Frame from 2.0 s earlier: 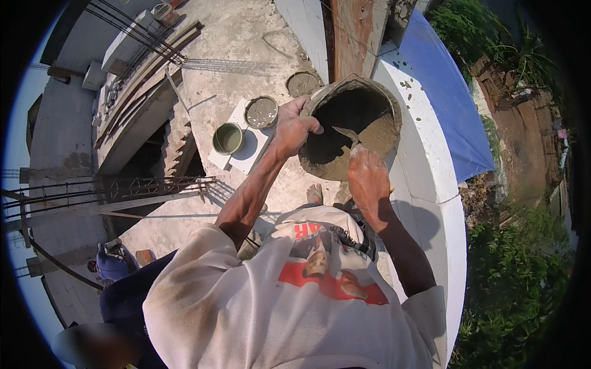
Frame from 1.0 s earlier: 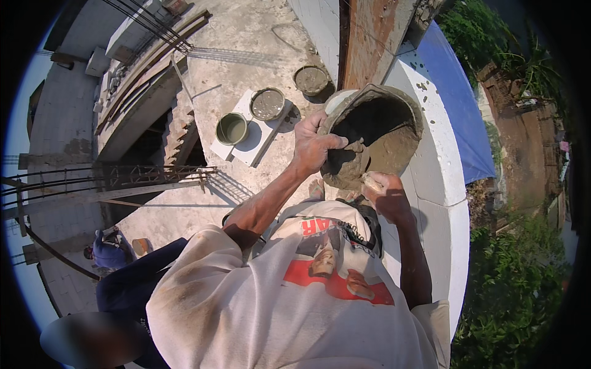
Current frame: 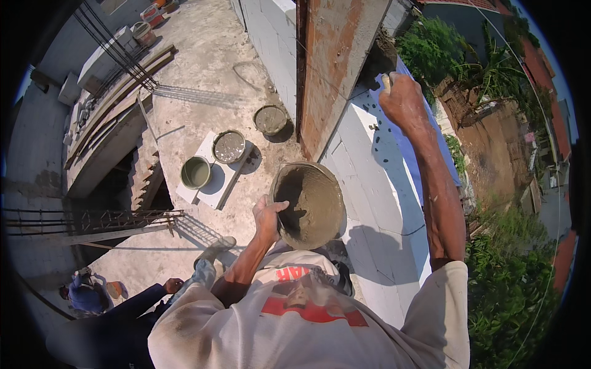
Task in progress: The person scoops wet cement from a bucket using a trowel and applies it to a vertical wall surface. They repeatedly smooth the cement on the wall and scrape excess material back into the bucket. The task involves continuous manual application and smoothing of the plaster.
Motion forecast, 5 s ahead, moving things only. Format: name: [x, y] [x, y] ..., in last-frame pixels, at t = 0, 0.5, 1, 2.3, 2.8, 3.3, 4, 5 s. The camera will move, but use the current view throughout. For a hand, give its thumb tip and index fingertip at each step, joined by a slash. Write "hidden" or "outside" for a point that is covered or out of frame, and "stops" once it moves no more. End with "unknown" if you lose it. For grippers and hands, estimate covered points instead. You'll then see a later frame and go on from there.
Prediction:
cement-crusted bucket: [307, 205] [317, 182] [320, 182] [332, 189] [303, 201] [296, 203] [317, 178] [297, 178]
trowel with wooden handle: [383, 63] [346, 189] [340, 179] [320, 223] [385, 166] [381, 90] [328, 179] [297, 205]
left hand: [286, 203]/[281, 196] [288, 187]/[286, 174] [293, 191]/[284, 187] [302, 188]/[297, 181] [281, 198]/[277, 195] [275, 208]/[269, 199] [284, 182]/[277, 179] [271, 201]/[260, 197]
right hand: [389, 96]/[391, 86] [361, 225]/[363, 211] [342, 213]/[342, 200] [333, 241]/[333, 243] [404, 204]/[389, 197] [369, 142]/[378, 123] [338, 212]/[336, 201] [310, 225]/[308, 215]

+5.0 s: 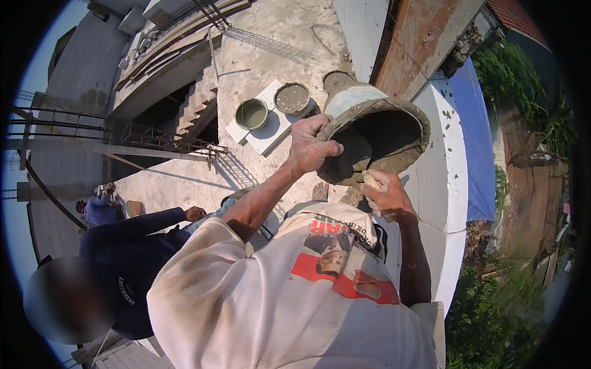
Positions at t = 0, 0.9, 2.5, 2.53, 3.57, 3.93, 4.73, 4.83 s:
cement-crusted bucket: [371, 134] [309, 168] [515, 211] [516, 223] hidden hidden hidden hidden
trowel with wooden handle: [358, 164] [480, 63] [453, 347] [453, 347] [475, 309] [377, 189] [365, 177] [368, 181]
left hand: [337, 147]/[329, 139] [293, 161]/[289, 158] [524, 198]/[523, 193] [524, 212]/[523, 207] [410, 249]/[412, 249] [314, 199]/[311, 196] [287, 128]/[287, 136] [285, 111]/[281, 119]
right hand: [364, 188]/[364, 179] [470, 98]/[474, 87] [442, 339]/[444, 336] [442, 339]/[443, 336] [448, 294]/[450, 294] [365, 217]/[366, 217] [365, 189]/[367, 191] [367, 193]/[370, 195]

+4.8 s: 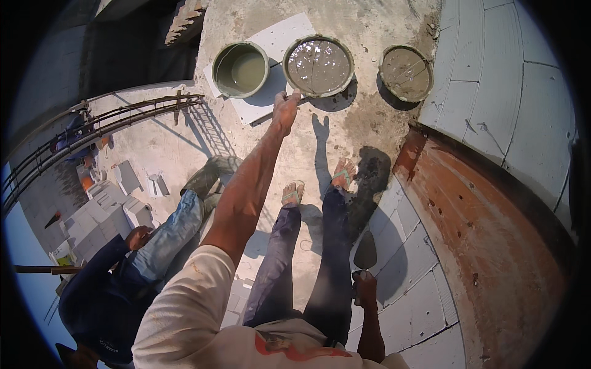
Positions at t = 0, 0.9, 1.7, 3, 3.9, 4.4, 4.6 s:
trowel with wooden handle: [365, 256] [341, 264] [346, 196] [350, 340] [326, 351] outside hidden
pale-rimmed bucket of wet cement: [319, 66] [326, 166] [318, 183] [320, 308] [327, 301] [332, 302] [337, 304]
left hand: [298, 91]/[288, 94] [329, 178]/[321, 186] [298, 178]/[295, 179] [282, 331]/[296, 319] [285, 327]/[295, 317] [290, 327]/[304, 313] [291, 326]/[306, 313]
right hand: [354, 275]/[356, 277] [325, 281]/[326, 281] [346, 187]/[346, 188] [348, 352]/[354, 349] [325, 363]/[335, 353] outside unknown

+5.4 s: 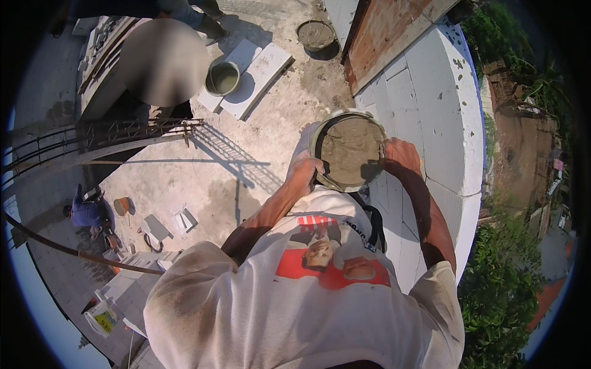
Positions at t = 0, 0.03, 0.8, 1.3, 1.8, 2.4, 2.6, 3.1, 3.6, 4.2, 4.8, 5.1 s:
trowel with wooden handle: [375, 163] [374, 164] [364, 166] [399, 158] [497, 21] [404, 142] [375, 162] [367, 164] [367, 166] [449, 145] [504, 7] [471, 104]
left hand: [322, 170]/[326, 155] [322, 170]/[326, 155] [320, 168]/[325, 152] [317, 163]/[320, 149] [322, 163]/[325, 151] [321, 163]/[324, 151] [322, 163]/[325, 150] [322, 165]/[325, 151] [323, 163]/[327, 142] [318, 161]/[322, 144] [323, 160]/[326, 146] [322, 163]/[325, 151]
right hand: [385, 157]/[389, 151] [382, 157]/[386, 151] [371, 175]/[372, 167] [424, 190]/[424, 187] [510, 54]/[510, 54] [427, 166]/[430, 160] [393, 174]/[394, 168] [362, 174]/[367, 166] [366, 175]/[368, 165] [468, 190]/[465, 190] [515, 42]/[520, 39] [466, 150]/[474, 147]

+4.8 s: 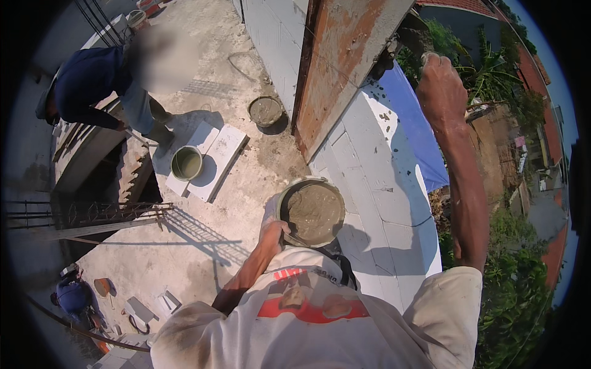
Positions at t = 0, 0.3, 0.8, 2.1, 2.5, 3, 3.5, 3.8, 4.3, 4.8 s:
trowel with wooden handle: [417, 44] [402, 147] [331, 220] [397, 175] [400, 52] [341, 196] [327, 222] [325, 222] [332, 224] [431, 130]
right hand: [431, 73]/[436, 68] [406, 186]/[413, 181] [339, 223]/[340, 218] [425, 205]/[421, 210] [414, 73]/[416, 71] [362, 213]/[363, 206] [328, 225]/[330, 216] [328, 230]/[330, 221] [347, 238]/[348, 230] [463, 160]/[459, 166]

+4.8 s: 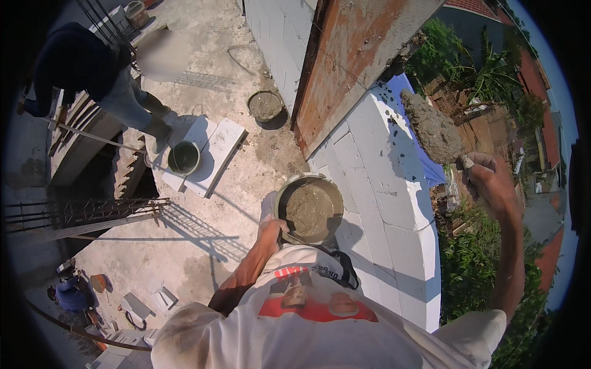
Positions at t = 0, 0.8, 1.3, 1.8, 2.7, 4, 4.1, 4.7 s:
trowel with wooden handle: [438, 137] [345, 202] [331, 219] [334, 226] [413, 178] [337, 219] [336, 219] [335, 225]
pale-rimmed bucket of wet cement: [308, 209] [310, 210] [316, 214] [316, 213] [313, 210] [319, 217] [319, 217] [316, 212]
right hand: [469, 168]/[464, 174] [362, 219]/[365, 213] [342, 226]/[346, 220] [331, 238]/[334, 231] [440, 212]/[436, 218] [341, 229]/[344, 221] [341, 231]/[343, 223] [331, 238]/[332, 230]

